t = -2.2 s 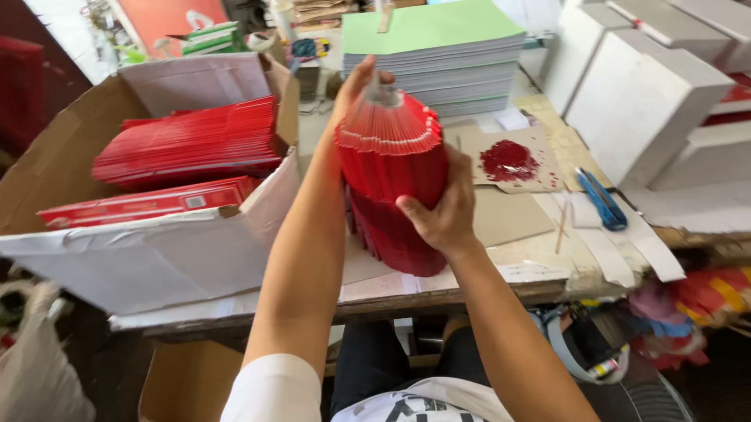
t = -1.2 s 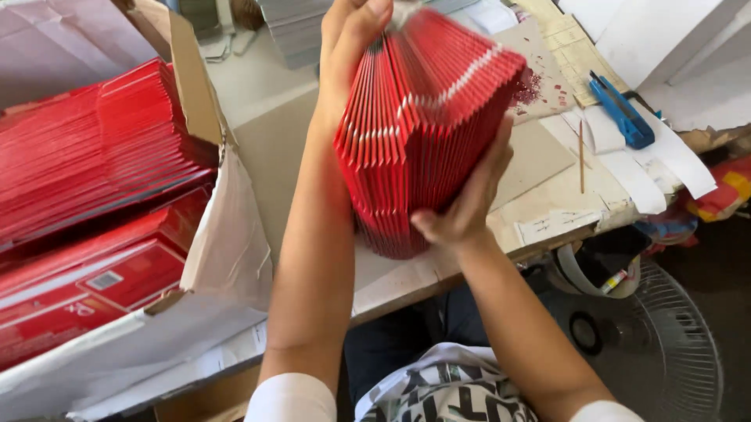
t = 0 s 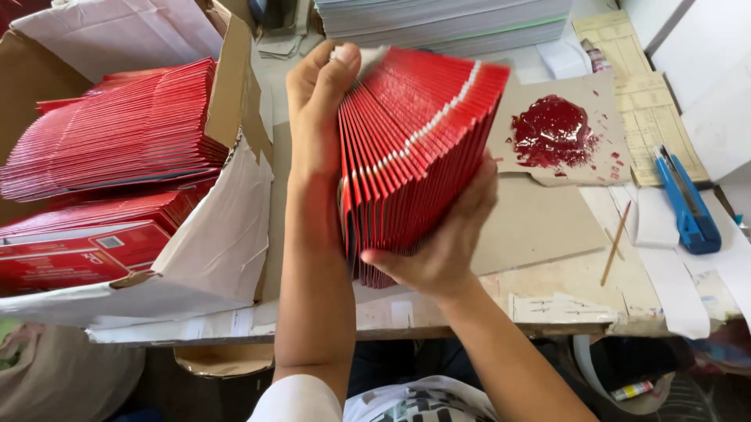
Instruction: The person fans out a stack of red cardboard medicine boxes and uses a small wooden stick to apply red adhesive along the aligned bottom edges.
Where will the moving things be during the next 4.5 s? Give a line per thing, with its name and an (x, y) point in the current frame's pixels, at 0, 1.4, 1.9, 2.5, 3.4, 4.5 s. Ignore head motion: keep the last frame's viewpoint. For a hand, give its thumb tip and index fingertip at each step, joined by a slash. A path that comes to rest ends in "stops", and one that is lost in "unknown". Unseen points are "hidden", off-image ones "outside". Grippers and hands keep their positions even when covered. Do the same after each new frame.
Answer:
stack of flattened red medicine boxes: (413, 152) (372, 217) (356, 217) (377, 215) (299, 283) (337, 234)
thin wooden stick: (616, 243) (616, 243) (616, 243) (616, 243) (589, 244) (607, 250)
left hand: (342, 55)/(365, 62) (322, 87)/(360, 96) (300, 92)/(344, 92) (336, 96)/(352, 115) (285, 179)/(305, 189) (241, 229)/(252, 247)
right hand: (367, 256)/(493, 171) (303, 286)/(436, 236) (292, 287)/(423, 230) (265, 306)/(355, 168) (573, 235)/(592, 229) (585, 275)/(577, 263)

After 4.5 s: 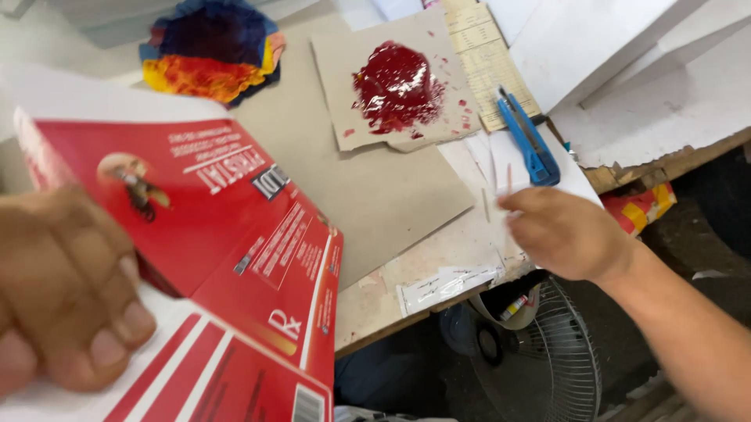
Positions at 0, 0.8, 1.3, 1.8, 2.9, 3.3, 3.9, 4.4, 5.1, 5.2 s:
stack of flattened red medicine boxes: (217, 264) (214, 261) (214, 313) outside (202, 352) (204, 351) stops
thin wooden stick: (509, 193) (472, 71) (483, 69) (489, 62) outside outside outside outside outside outside
left hand: (13, 317)/(51, 341) (113, 324)/(56, 343) outside/(5, 303) outside/(35, 270) (34, 171)/(143, 208) (59, 173)/(142, 206) (58, 174)/(142, 211) (64, 194)/(163, 217) (67, 190)/(153, 212) (67, 190)/(153, 212)
right hand: (510, 233)/(504, 224) (451, 66)/(448, 75) (468, 65)/(463, 75) (471, 60)/(467, 67) outside outside outside outside outside outside

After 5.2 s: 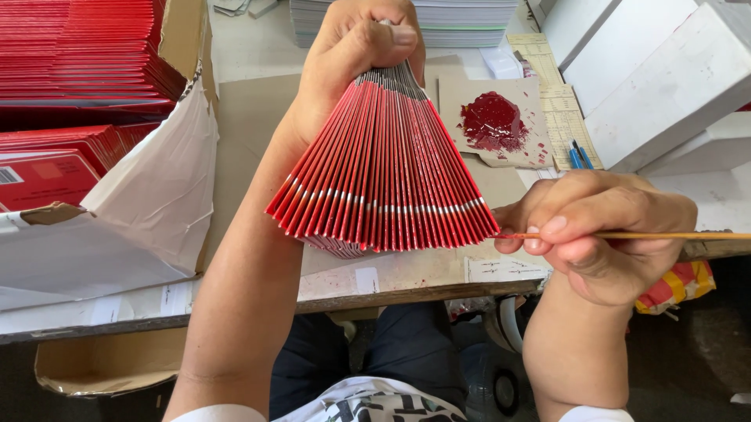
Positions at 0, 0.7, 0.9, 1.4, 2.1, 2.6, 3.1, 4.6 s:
thin wooden stick: (622, 236) (624, 240) (626, 238) (623, 239) (622, 242) (618, 246) (621, 257) (609, 289)
right hand: (580, 247)/(554, 227) (575, 249)/(553, 230) (578, 250)/(557, 225) (573, 249)/(552, 224) (572, 252)/(556, 232) (565, 253)/(548, 229) (567, 263)/(553, 239) (564, 287)/(543, 255)

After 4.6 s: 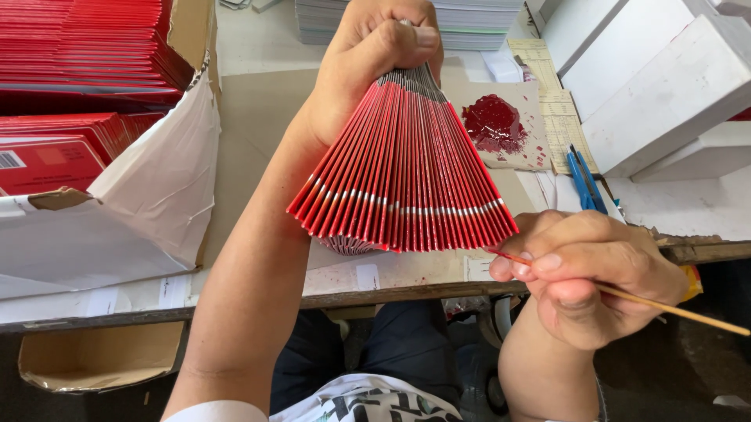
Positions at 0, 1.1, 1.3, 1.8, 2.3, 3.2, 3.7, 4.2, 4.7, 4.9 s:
thin wooden stick: (616, 292) (611, 300) (612, 301) (608, 302) (603, 304) (586, 318) (588, 315) (586, 319) stops
right hand: (573, 289)/(551, 258) (550, 288)/(542, 255) (550, 293)/(539, 259) (544, 294)/(533, 260) (535, 290)/(532, 256) (531, 296)/(532, 263) (528, 292)/(528, 260) (524, 303)/(526, 265) (517, 301)/(520, 264) (514, 302)/(519, 265)

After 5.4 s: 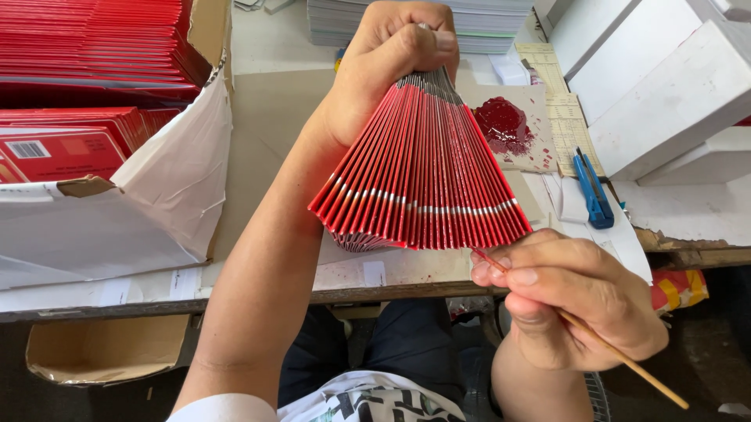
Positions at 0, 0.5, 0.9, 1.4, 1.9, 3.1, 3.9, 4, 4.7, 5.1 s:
stack of flattened red medicine boxes: (419, 172) (417, 170) (419, 173) (433, 183) (437, 187) (411, 195) (398, 198) (404, 197) (400, 189) (422, 192)
thin wooden stick: (580, 326) (578, 323) (584, 330) (569, 350) (549, 347) (655, 352) (551, 139) (550, 141) (546, 134) (635, 189)
left hand: (438, 39)/(426, 78) (435, 40)/(420, 76) (439, 41)/(420, 77) (450, 43)/(415, 82) (451, 39)/(418, 82) (432, 66)/(431, 95) (421, 56)/(425, 88) (422, 63)/(425, 92) (423, 46)/(432, 72) (429, 47)/(436, 75)
right hand: (521, 299)/(530, 267) (505, 284)/(513, 259) (510, 293)/(518, 266) (534, 339)/(526, 291) (520, 340)/(525, 294) (610, 285)/(601, 267) (536, 134)/(536, 138) (531, 132)/(531, 136) (524, 129)/(524, 137) (631, 152)/(609, 141)

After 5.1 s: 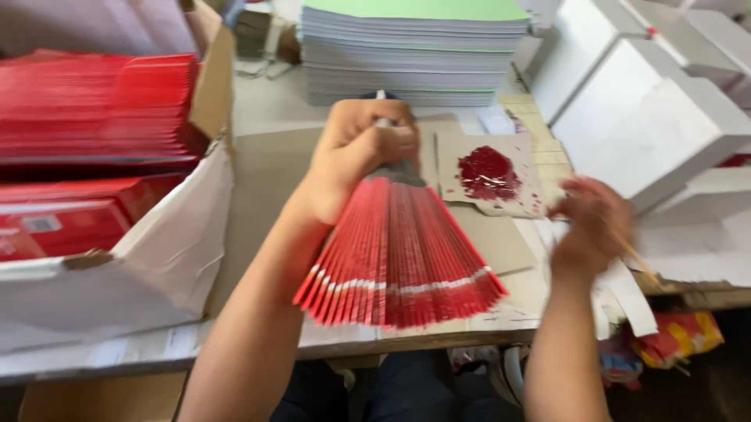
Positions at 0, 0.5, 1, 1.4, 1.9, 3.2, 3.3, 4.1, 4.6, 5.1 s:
stack of flattened red medicine boxes: (397, 256) (407, 243) (409, 244) stops
thin wooden stick: (610, 234) (520, 396) (513, 393) (514, 397) (516, 398) (505, 399) (504, 399) (510, 398) (504, 400) (498, 402)
left hand: (394, 128)/(403, 149) (403, 123)/(391, 151) (407, 130)/(401, 156) (408, 125)/(394, 155) (411, 127)/(402, 155) (406, 122)/(394, 154) (410, 124)/(389, 152) (417, 125)/(404, 157) stops
right hand: (601, 201)/(581, 188) outside/(512, 364) (502, 399)/(498, 348) (499, 401)/(498, 353) (498, 400)/(495, 352) (478, 402)/(485, 357) (478, 398)/(489, 352) (485, 398)/(489, 347) (481, 400)/(488, 354) (471, 397)/(483, 350)

